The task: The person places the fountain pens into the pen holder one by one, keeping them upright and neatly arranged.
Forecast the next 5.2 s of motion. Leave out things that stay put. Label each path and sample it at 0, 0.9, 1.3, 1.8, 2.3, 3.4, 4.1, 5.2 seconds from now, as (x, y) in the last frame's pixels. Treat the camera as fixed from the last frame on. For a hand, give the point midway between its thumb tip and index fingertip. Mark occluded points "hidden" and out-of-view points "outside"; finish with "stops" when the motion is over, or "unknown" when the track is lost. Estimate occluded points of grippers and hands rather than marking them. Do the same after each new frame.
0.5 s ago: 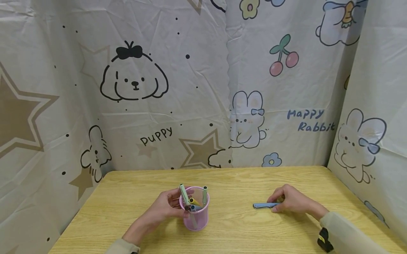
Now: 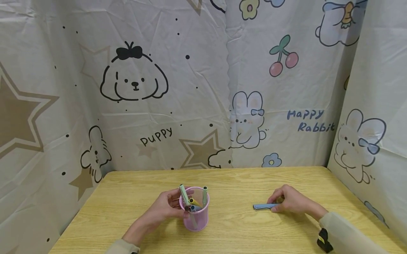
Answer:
blue fountain pen: (272, 206) (266, 203) (264, 204) (260, 203) (255, 202) (242, 196) (231, 186) (212, 169)
right hand: (267, 206) (260, 202) (258, 202) (254, 200) (250, 197) (238, 191) (227, 182) (209, 167)

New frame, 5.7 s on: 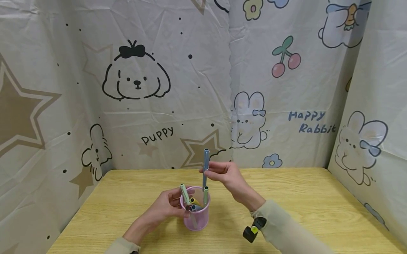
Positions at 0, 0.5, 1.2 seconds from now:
blue fountain pen: (205, 171) (201, 173) (199, 176)
right hand: (203, 168) (199, 171) (196, 173)

